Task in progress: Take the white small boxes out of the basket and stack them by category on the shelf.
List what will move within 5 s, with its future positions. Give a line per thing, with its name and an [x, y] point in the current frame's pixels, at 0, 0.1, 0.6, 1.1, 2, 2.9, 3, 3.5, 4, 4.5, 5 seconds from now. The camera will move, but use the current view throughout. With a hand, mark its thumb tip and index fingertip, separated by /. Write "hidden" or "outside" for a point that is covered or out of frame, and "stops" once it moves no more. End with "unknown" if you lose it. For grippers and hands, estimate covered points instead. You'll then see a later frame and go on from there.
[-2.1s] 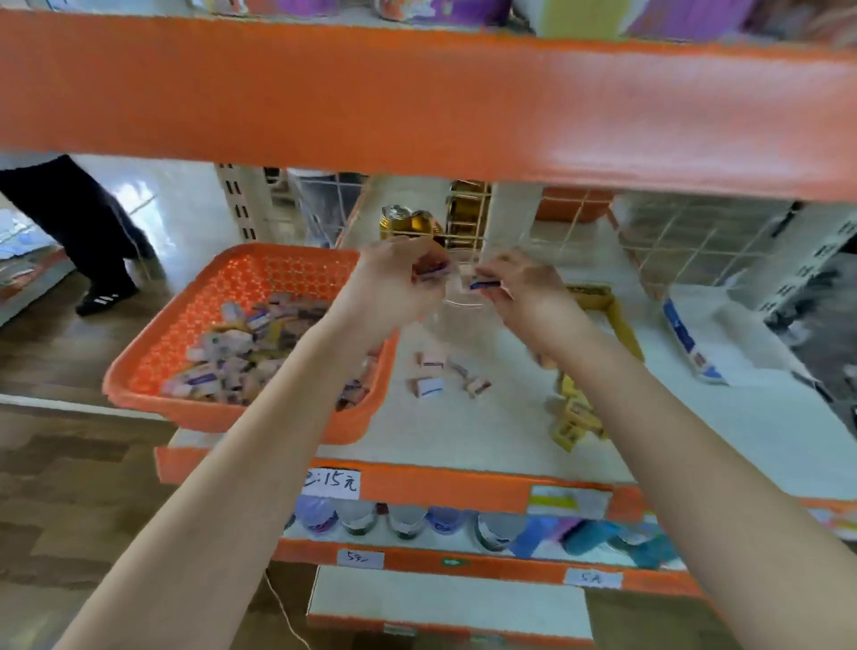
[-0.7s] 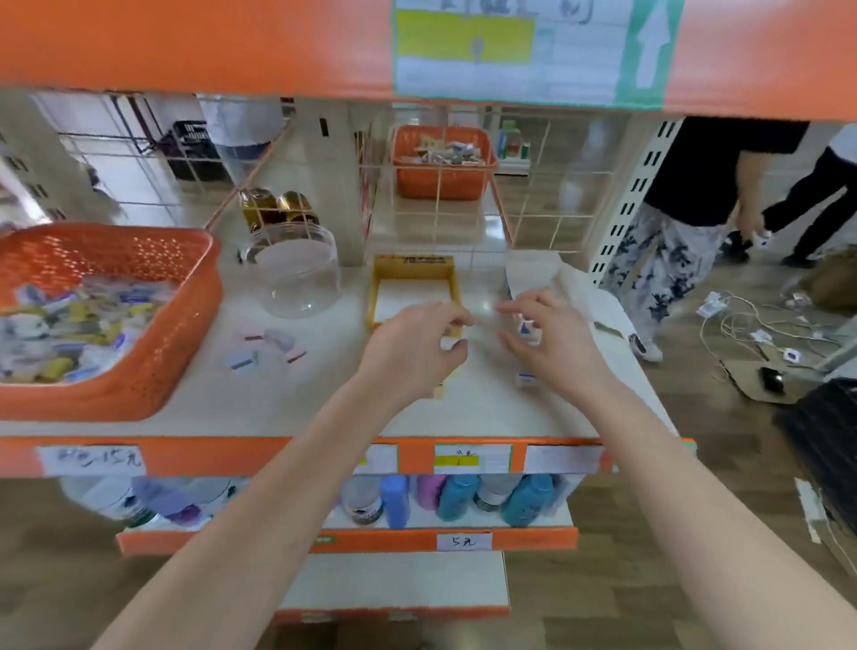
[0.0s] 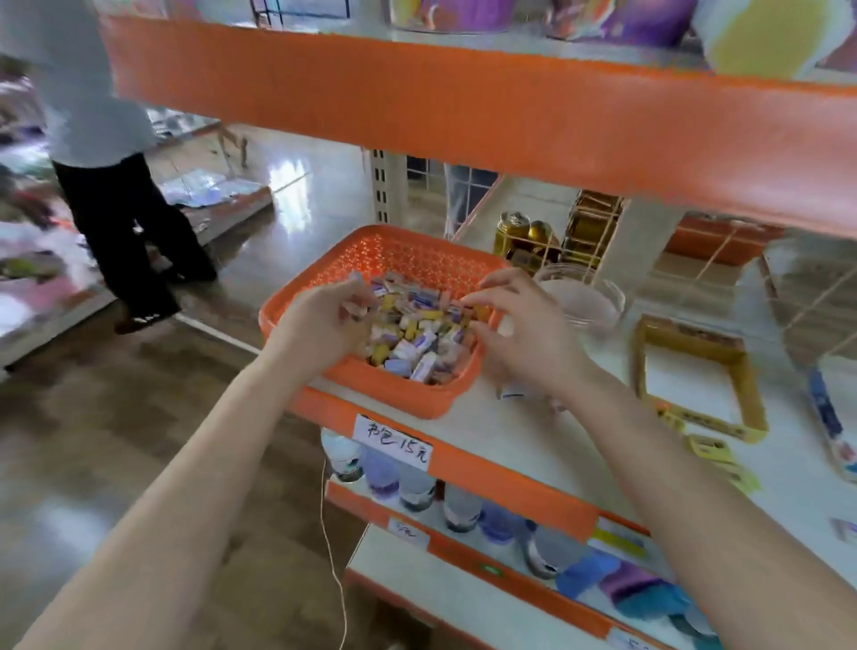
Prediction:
small white box with blue stripe: hidden hidden hidden [397, 351] [446, 297] [435, 310] [436, 310] [434, 314] [431, 312] [501, 306] [816, 411]
small white box with blue stripe: hidden hidden hidden hidden hidden hidden hidden hidden [442, 360] [484, 310] [694, 404]
left hand: [364, 318]/[378, 307] [358, 316]/[370, 306] [403, 351]/[418, 332] [402, 339]/[414, 325] [456, 369]/[452, 345] [415, 373]/[446, 361] [403, 371]/[451, 371] [426, 372]/[436, 367] [428, 371]/[439, 351] [472, 325]/[470, 302] [695, 420]/[698, 398]
right hand: [475, 324]/[463, 301] [451, 317]/[440, 296] [437, 359]/[414, 339] [435, 357]/[426, 346] [478, 312]/[490, 301] [462, 326]/[471, 312] [462, 326]/[472, 313] [461, 332]/[472, 317] [463, 330]/[473, 317] [528, 323]/[543, 310] [795, 425]/[802, 393]

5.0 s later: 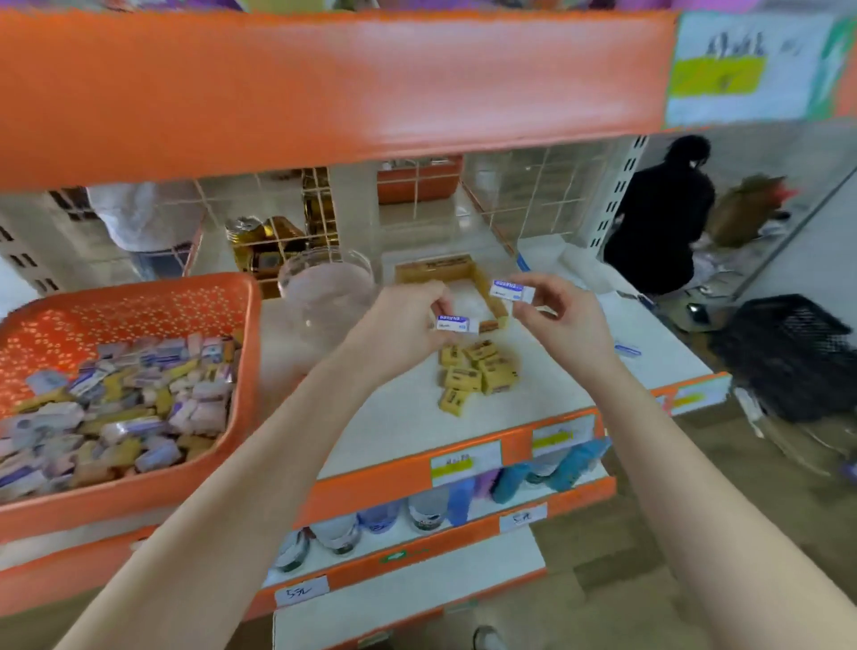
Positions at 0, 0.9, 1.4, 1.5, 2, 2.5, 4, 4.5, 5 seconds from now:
small white box with blue stripe: [512, 291] [637, 346] [614, 369] [614, 369] [614, 369] [614, 369] [614, 369] [614, 369] hidden
small white box with blue stripe: [457, 323] [565, 342] [562, 330] stops
small white box with dark stripe: hidden hidden hidden hidden hidden [182, 420] [325, 383] [306, 373] hidden
small white box with dark stripe: hidden hidden hidden hidden hidden hidden [374, 363] [339, 384] hidden
left hand: [458, 337]/[451, 319] [563, 349]/[563, 331] [332, 316]/[347, 286] [257, 325]/[264, 289] [161, 424]/[169, 388] [184, 440]/[198, 390] [326, 374]/[338, 355] [228, 344]/[238, 310] [103, 440]/[126, 405]
right hand: [515, 304]/[507, 280] [629, 353]/[615, 331] [407, 329]/[396, 315] [357, 330]/[344, 314] [200, 372]/[185, 348] [208, 409]/[203, 397] [356, 385]/[348, 352] [329, 364]/[311, 319] [164, 399]/[124, 391]

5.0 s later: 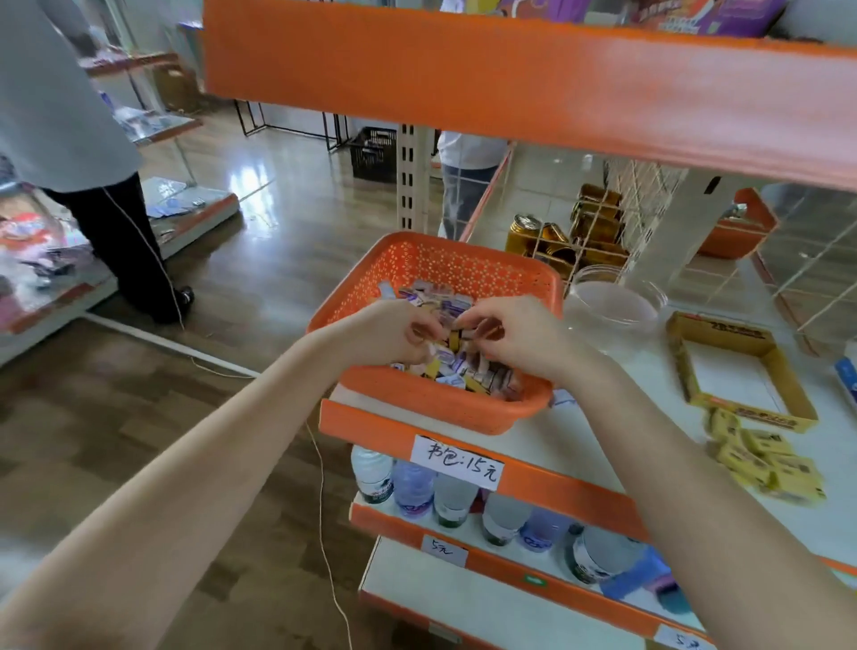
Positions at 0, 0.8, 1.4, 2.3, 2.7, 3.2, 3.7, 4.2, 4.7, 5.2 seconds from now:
small white box with barcode: hidden hidden hidden [518, 295] [759, 346] outside outside outside hidden hidden
small yellow box: hidden hidden hidden [589, 282] [816, 400] hidden hidden hidden hidden hidden
left hand: [427, 351]/[442, 332] [414, 342]/[438, 328] [414, 334]/[433, 321] [502, 298]/[504, 293] [738, 339]/[732, 338] outside outside outside [647, 311]/[659, 294] [411, 317]/[421, 307]
right hand: [477, 341]/[452, 322] [454, 370]/[444, 350] [442, 357]/[439, 340] [598, 279]/[598, 262] [811, 408]/[817, 380] outside outside outside [680, 343]/[667, 329] [488, 314]/[473, 295]

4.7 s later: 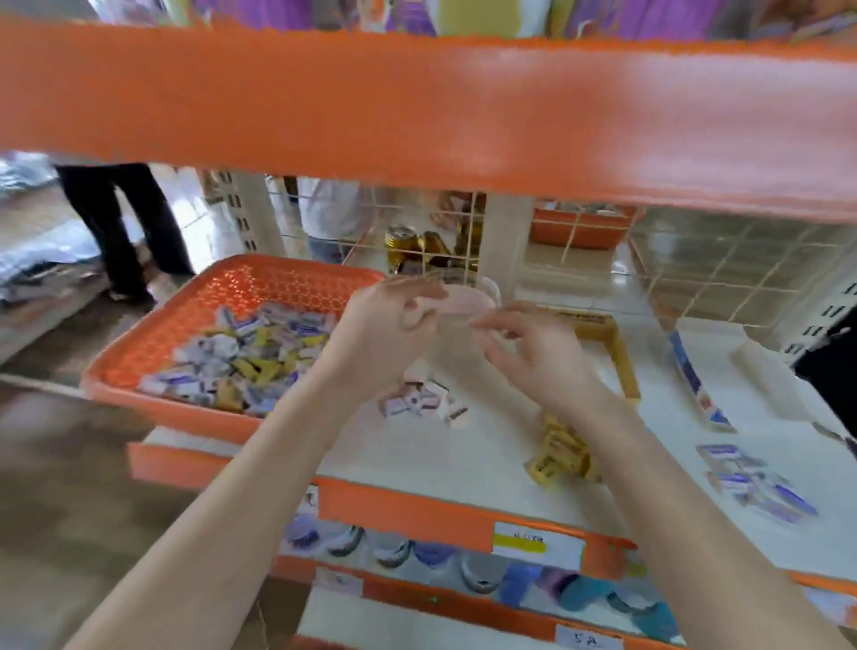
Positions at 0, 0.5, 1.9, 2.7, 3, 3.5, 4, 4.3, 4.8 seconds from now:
small white box with blue stripe: hidden hidden hidden hidden hidden [253, 311] [435, 273] [608, 334] [739, 456]
small white box with blue stripe: hidden hidden [294, 303] [287, 307] [286, 308] [292, 288] [482, 307] [664, 360] [785, 485]
left hand: [427, 311]/[444, 293] [216, 343]/[232, 331] [254, 350]/[272, 317] [241, 346]/[253, 318] [237, 344]/[247, 330] [251, 308]/[252, 295] [426, 287]/[430, 266] [590, 342]/[602, 324] [728, 463]/[728, 440]
right hand: [479, 339]/[471, 326] [296, 331]/[284, 313] [301, 301]/[303, 302] [296, 306]/[295, 300] [294, 309]/[292, 300] [298, 290]/[295, 279] [484, 305]/[476, 292] [672, 365]/[665, 352] [808, 486]/[786, 473]

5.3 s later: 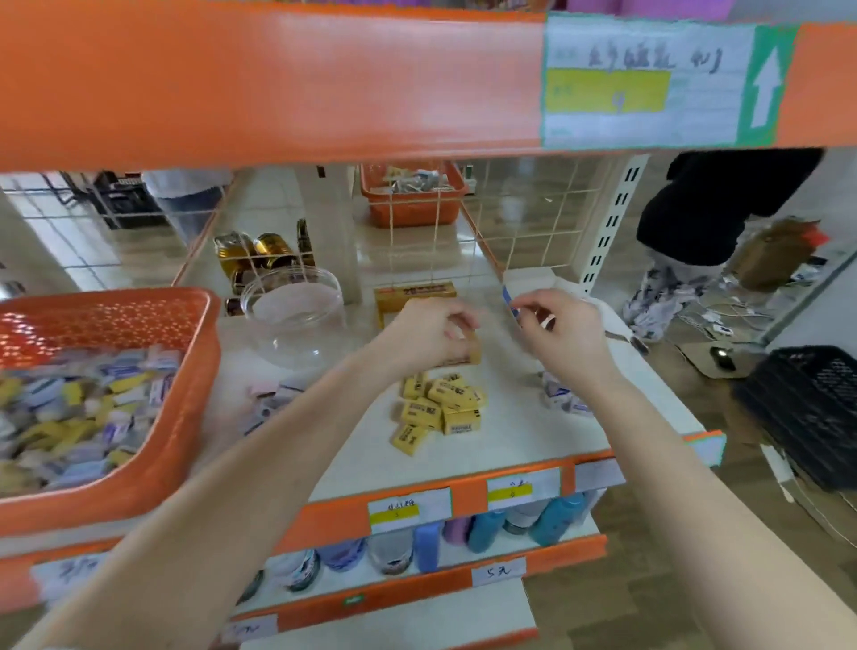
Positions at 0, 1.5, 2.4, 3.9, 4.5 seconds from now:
small yellow box: hidden hidden outside [407, 378] hidden
small yellow box: hidden [118, 386] [92, 399] [444, 386] hidden
left hand: [472, 345]/[478, 327] [32, 439]/[63, 417] outside [400, 373]/[407, 365] [133, 370]/[155, 353]
right hand: [527, 311]/[509, 305] [116, 402]/[121, 382] [104, 397]/[99, 386] [449, 359]/[439, 358] [215, 348]/[199, 354]

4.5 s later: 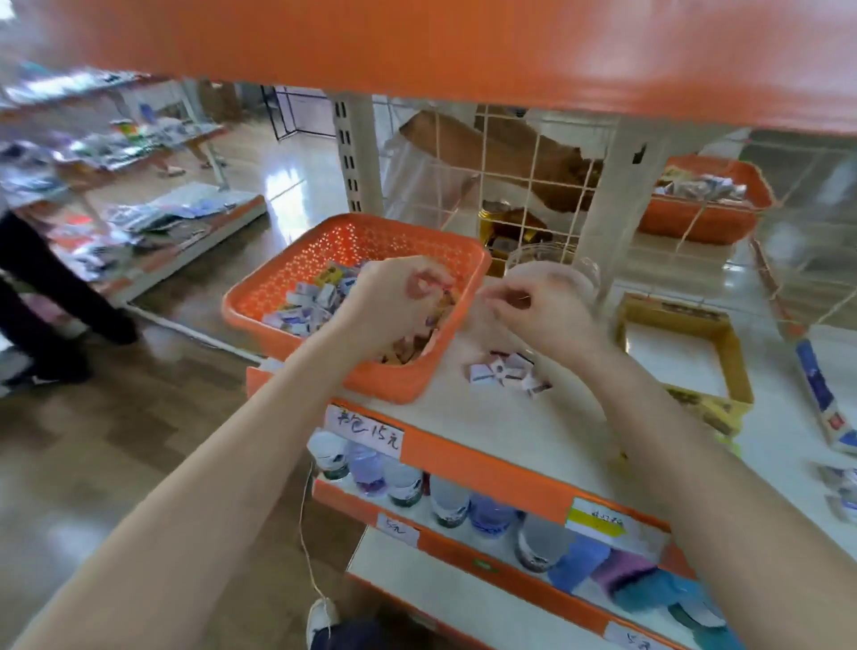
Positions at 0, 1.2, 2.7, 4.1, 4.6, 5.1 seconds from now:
small yellow box: hidden [360, 323] [580, 305] hidden hidden hidden
small yellow box: hidden [378, 324] [611, 311] hidden hidden hidden
left hand: [434, 293]/[451, 286] [358, 334]/[364, 312] [575, 319]/[571, 293] [391, 290]/[399, 272] [346, 300]/[358, 284] [386, 339]/[394, 312]
right hand: [490, 298]/[474, 298] [384, 323]/[368, 291] [620, 321]/[598, 283] [468, 296]/[450, 287] [418, 292]/[402, 281] [418, 321]/[423, 308]

